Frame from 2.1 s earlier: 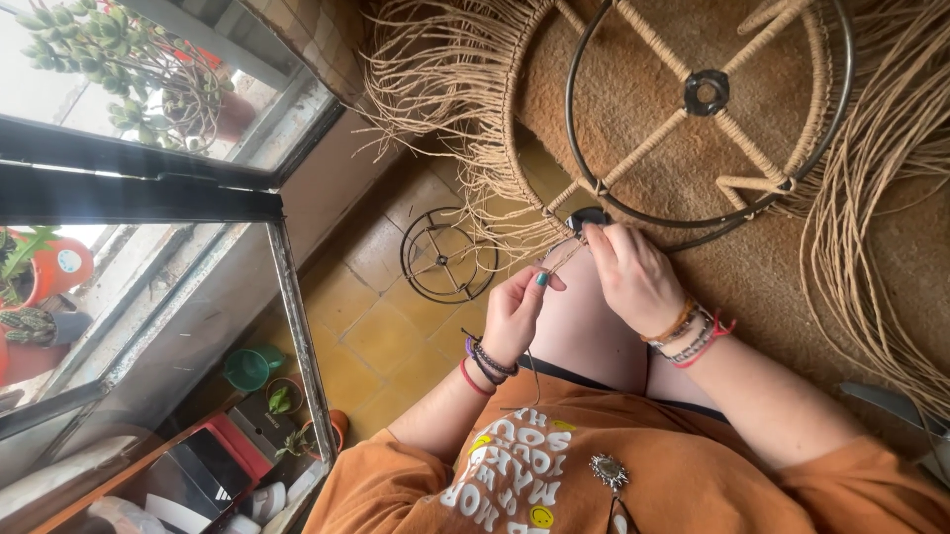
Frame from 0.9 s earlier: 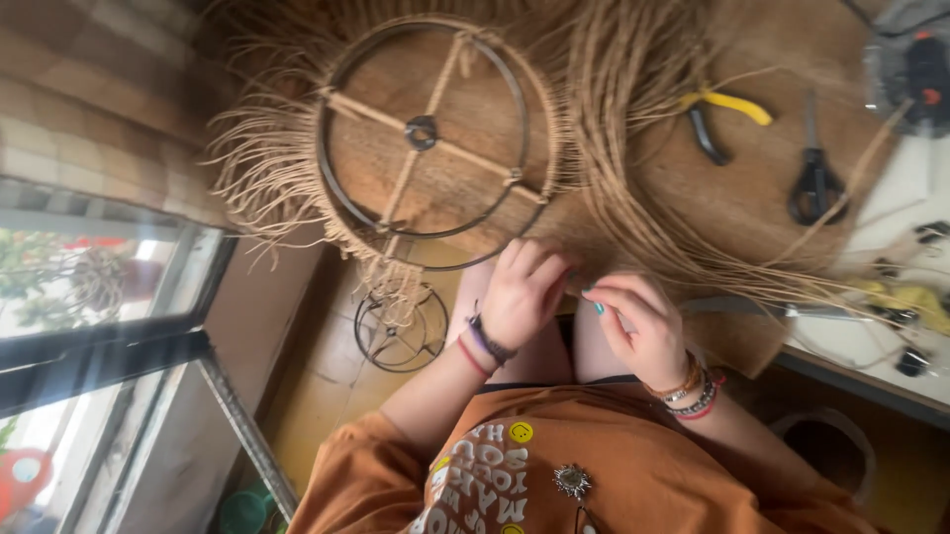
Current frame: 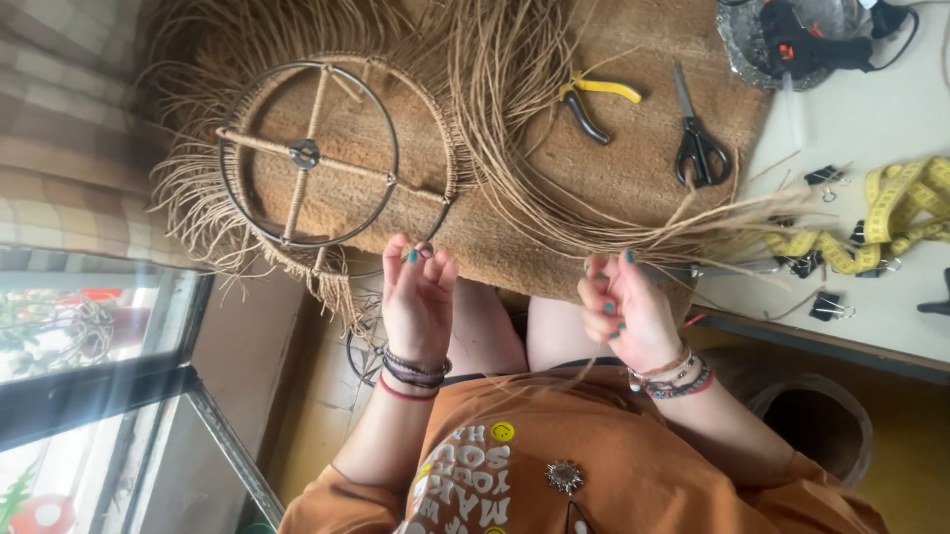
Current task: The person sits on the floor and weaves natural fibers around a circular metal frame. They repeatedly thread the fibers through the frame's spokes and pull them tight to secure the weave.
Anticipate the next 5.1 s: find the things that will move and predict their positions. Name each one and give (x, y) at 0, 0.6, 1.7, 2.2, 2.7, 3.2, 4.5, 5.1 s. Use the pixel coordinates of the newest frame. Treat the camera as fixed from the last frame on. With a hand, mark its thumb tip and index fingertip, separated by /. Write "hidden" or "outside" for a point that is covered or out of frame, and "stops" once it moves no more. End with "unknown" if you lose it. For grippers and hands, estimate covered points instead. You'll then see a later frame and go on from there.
tan fiber strand: (546, 386) (557, 366) (456, 316) (575, 309) (536, 290) (469, 269) (455, 358) (460, 324)
left hand: (415, 255)/(406, 239) (513, 305)/(531, 312) (421, 257)/(420, 219) (523, 244)/(557, 223) (511, 246)/(554, 240) (315, 219)/(346, 227) (475, 354)/(470, 371) (421, 292)/(441, 273)
right hand: (625, 251)/(592, 271) (561, 274)/(552, 298) (536, 299)/(542, 321) (593, 280)/(582, 284) (549, 294)/(545, 304) (572, 289)/(550, 286) (483, 333)/(489, 345) (456, 328)/(456, 342)

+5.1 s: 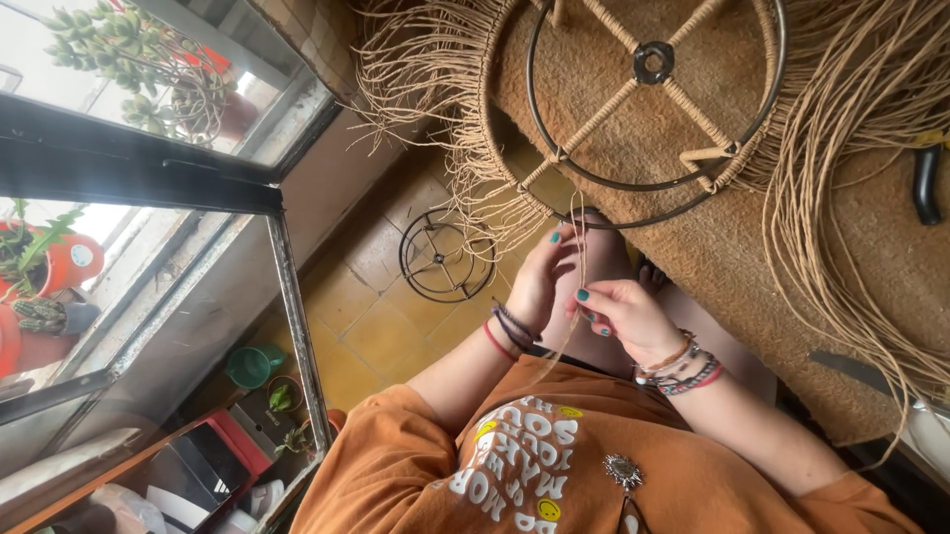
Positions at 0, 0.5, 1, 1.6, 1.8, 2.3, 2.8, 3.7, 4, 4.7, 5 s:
tan fiber strand: (579, 289) (578, 289) (587, 297) (573, 289) (585, 245) (574, 247) (547, 303) (550, 269) (542, 267) (537, 257) (537, 257)
left hand: (557, 236)/(580, 226) (560, 235)/(587, 250) (592, 244)/(600, 242) (572, 241)/(575, 244) (575, 234)/(579, 240) (572, 231)/(573, 243) (548, 240)/(554, 246) (536, 286)/(556, 279) (526, 290)/(544, 287) (512, 279)/(527, 268) (521, 276)/(535, 256)
right hand: (573, 291)/(567, 306) (578, 260)/(571, 274) (579, 256)/(583, 259) (579, 263)/(571, 253) (586, 248)/(583, 265) (566, 275)/(568, 280) (599, 266)/(579, 248) (561, 245)/(577, 224) (559, 238)/(582, 233) (569, 230)/(560, 202) (559, 237)/(561, 213)

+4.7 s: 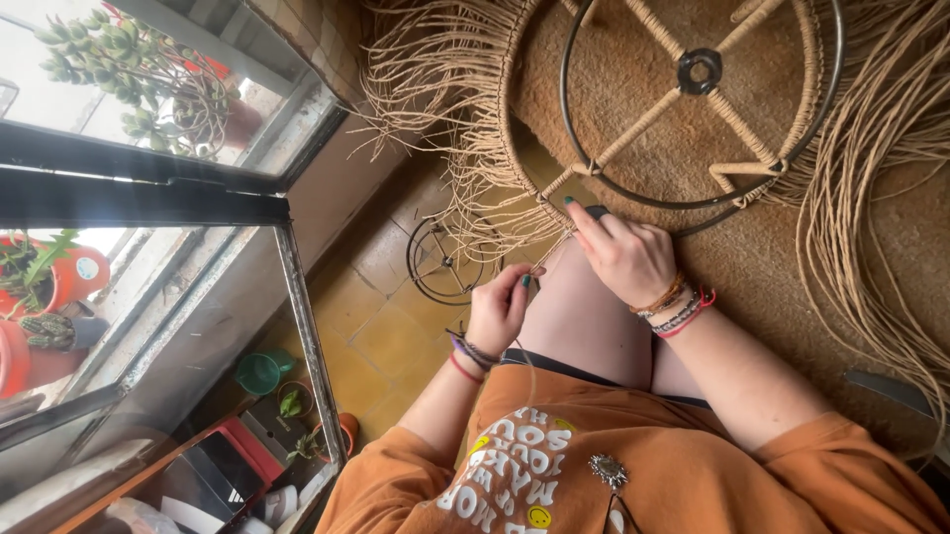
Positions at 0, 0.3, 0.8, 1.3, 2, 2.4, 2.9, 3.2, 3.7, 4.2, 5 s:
tan fiber strand: (546, 260) (546, 258) (566, 269) hidden hidden hidden hidden hidden hidden hidden hidden
tan fiber strand: hidden hidden hidden (832, 322) (742, 383) (683, 453) (729, 442) (704, 469) (723, 415) (719, 307) (621, 270)
left hand: (521, 282)/(536, 270) (529, 278)/(544, 257) (564, 268)/(564, 236) (830, 292)/(834, 294) (695, 270)/(681, 228) (657, 251)/(697, 273) (727, 369)/(746, 360) (674, 192)/(728, 172) (766, 282)/(836, 262) (654, 151)/(676, 201) (469, 123)/(496, 146)
right hand: (579, 231)/(570, 203) (570, 239)/(571, 214) (622, 281)/(622, 237) (781, 361)/(779, 342) (892, 370)/(889, 378) (760, 355)/(746, 389) (768, 327)/(733, 353) (756, 354)/(750, 390) (757, 327)/(727, 339) (780, 306)/(743, 302) (704, 341)/(694, 353)

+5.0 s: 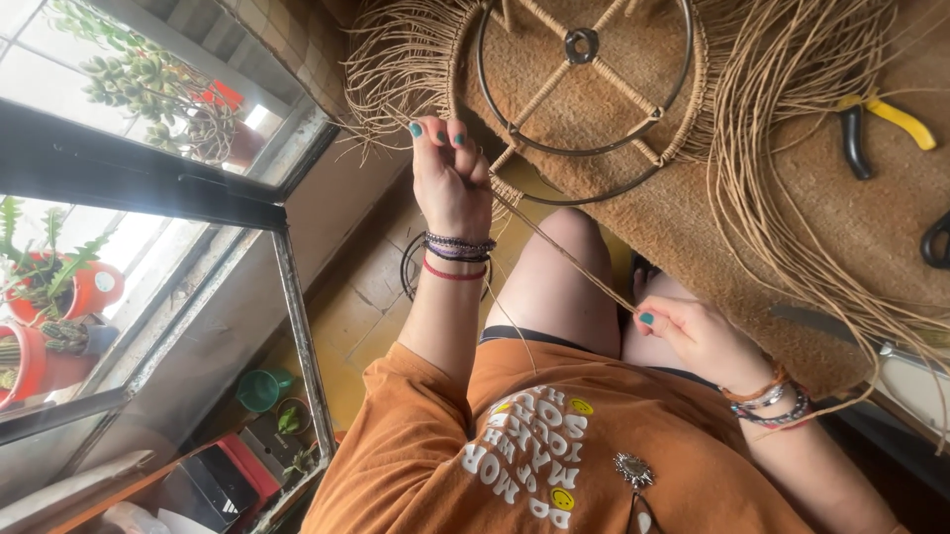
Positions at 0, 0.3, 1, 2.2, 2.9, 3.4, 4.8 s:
tan fiber strand: (561, 249) (565, 329) (558, 295) (583, 305) (573, 251) (561, 309) (531, 286)
left hand: (416, 124)/(440, 143) (449, 195)/(379, 166) (565, 269)/(576, 282) (578, 256)/(591, 254) (569, 247)/(570, 253) (552, 254)/(559, 258) (515, 306)/(538, 306)
right hand: (650, 317)/(645, 332) (656, 338)/(682, 350) (577, 295)/(575, 303) (571, 259)/(574, 263) (572, 258)/(565, 275) (581, 271)/(565, 255) (560, 251)/(559, 236)

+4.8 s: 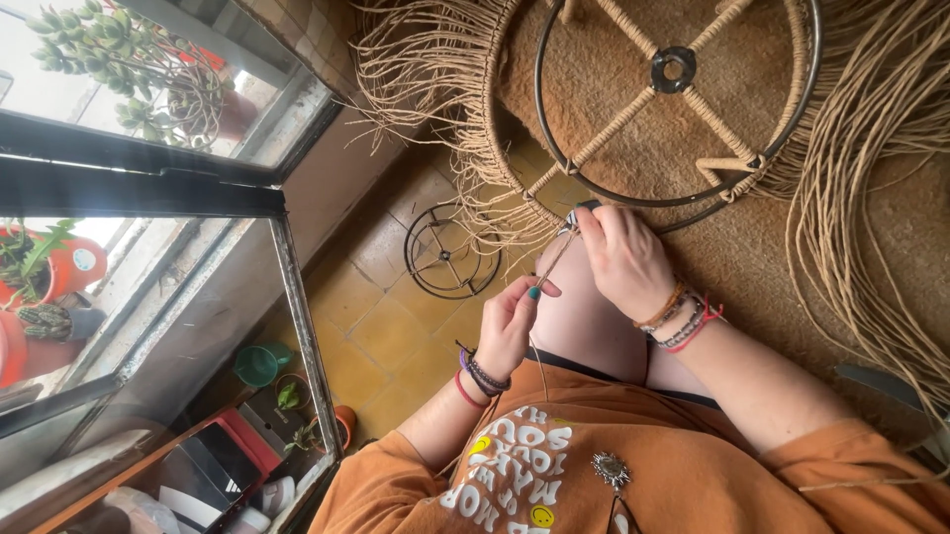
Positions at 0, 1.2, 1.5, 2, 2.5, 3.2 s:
tan fiber strand: (548, 270) (524, 244) hidden hidden hidden hidden
tan fiber strand: hidden hidden hidden (797, 314) (737, 430) (688, 295)
left hand: (530, 292)/(555, 294) (515, 255)/(529, 248) (616, 255)/(622, 231) (798, 313)/(800, 307) (747, 371)/(758, 379) (592, 126)/(643, 122)
right hand: (581, 232)/(581, 215) (557, 217)/(553, 183) (656, 285)/(657, 255) (873, 350)/(827, 308) (849, 319)/(801, 313) (712, 327)/(705, 355)

